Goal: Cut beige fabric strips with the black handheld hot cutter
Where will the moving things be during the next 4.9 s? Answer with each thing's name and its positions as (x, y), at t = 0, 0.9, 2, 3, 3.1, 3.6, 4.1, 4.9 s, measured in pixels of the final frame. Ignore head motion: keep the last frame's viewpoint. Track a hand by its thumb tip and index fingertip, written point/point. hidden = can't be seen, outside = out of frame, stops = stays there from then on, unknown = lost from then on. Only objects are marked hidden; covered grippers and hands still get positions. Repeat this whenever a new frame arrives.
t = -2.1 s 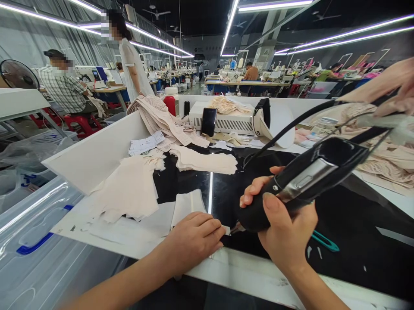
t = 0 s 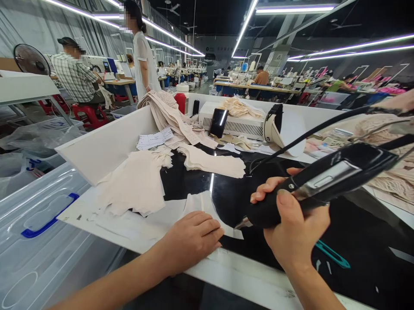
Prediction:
black handheld hot cutter: (320, 183) (329, 186) (305, 165) (269, 160) (266, 159) (261, 157) (255, 157) (268, 157)
beige fabric piece: (204, 207) (204, 206) (204, 214) (199, 219) stops
left hand: (222, 239)/(223, 235) (222, 240)/(223, 233) (197, 221)/(201, 225) (216, 219)/(218, 205) (216, 219)/(217, 205) (213, 219)/(217, 204) (212, 219)/(221, 204) (213, 220)/(214, 207)
right hand: (272, 185)/(288, 172) (273, 190)/(290, 176) (274, 163)/(284, 166) (246, 163)/(254, 164) (243, 162)/(252, 164) (237, 161)/(247, 163) (232, 161)/(241, 163) (243, 158)/(253, 160)

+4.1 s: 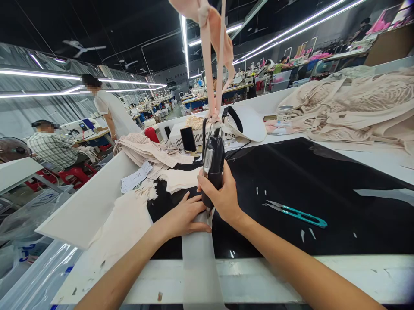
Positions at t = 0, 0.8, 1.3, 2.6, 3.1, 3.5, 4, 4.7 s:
black handheld hot cutter: (212, 165) (222, 161) (221, 165) (230, 174) (233, 173) (245, 175) (246, 181) (208, 162)
beige fabric piece: (198, 241) (198, 242) (199, 242) (212, 250) (195, 247) (198, 247) (199, 253) (202, 247)
left hand: (212, 234)/(216, 215) (212, 234)/(210, 221) (212, 234)/(210, 220) (212, 235)/(207, 233) (190, 231)/(204, 230) (196, 219)/(204, 218) (195, 226)/(203, 222) (195, 228)/(202, 227)
right hand: (195, 176)/(206, 173) (204, 170)/(214, 167) (204, 175)/(213, 170) (209, 185)/(218, 173) (212, 184)/(221, 171) (220, 189)/(229, 173) (223, 192)/(234, 175) (190, 171)/(200, 165)

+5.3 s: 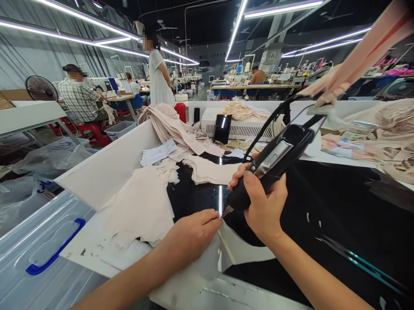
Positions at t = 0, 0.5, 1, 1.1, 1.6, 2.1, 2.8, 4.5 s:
black handheld hot cutter: (272, 165) (285, 171) (304, 172) (307, 173) (294, 174) (284, 177) (310, 185) (317, 189)
beige fabric piece: (217, 251) (217, 251) (216, 249) (217, 249) (223, 248) (222, 250) (223, 247) (226, 240)
left hand: (213, 226)/(221, 228) (215, 226)/(222, 225) (217, 226)/(224, 221) (221, 226)/(226, 222) (222, 237)/(228, 237) (221, 239)/(227, 239) (219, 239)/(227, 237) (233, 250)/(241, 248)
right hand: (240, 172)/(252, 167) (251, 177)/(262, 166) (264, 175)/(272, 166) (268, 176)/(277, 168) (256, 180)/(268, 176) (249, 181)/(259, 181) (271, 187)/(279, 183) (275, 194)/(287, 185)

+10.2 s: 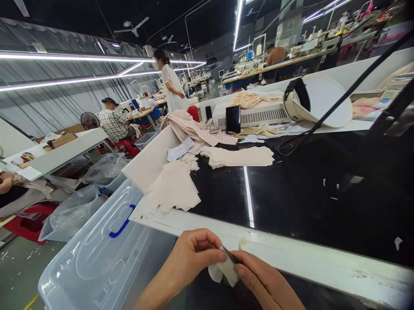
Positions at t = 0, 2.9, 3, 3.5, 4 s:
beige fabric piece: (223, 269) (241, 161) (240, 162) (231, 152) (232, 163)
left hand: (232, 257)/(223, 253) (223, 140)/(215, 149) (224, 140)/(216, 149) (221, 135)/(216, 145) (217, 153)/(213, 153)

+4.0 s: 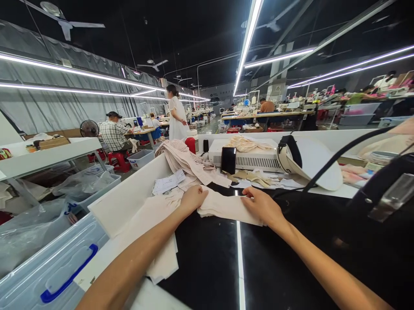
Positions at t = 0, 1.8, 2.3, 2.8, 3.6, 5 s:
beige fabric piece: (224, 206) (232, 210) stops
beige fabric piece: hidden (192, 247) (214, 283) (193, 290) (199, 305) (215, 258)
left hand: (209, 193)/(205, 191) (190, 244)/(188, 246) (211, 279)/(201, 266) (197, 257)/(183, 269) (207, 261)/(198, 281) outside/(246, 293)

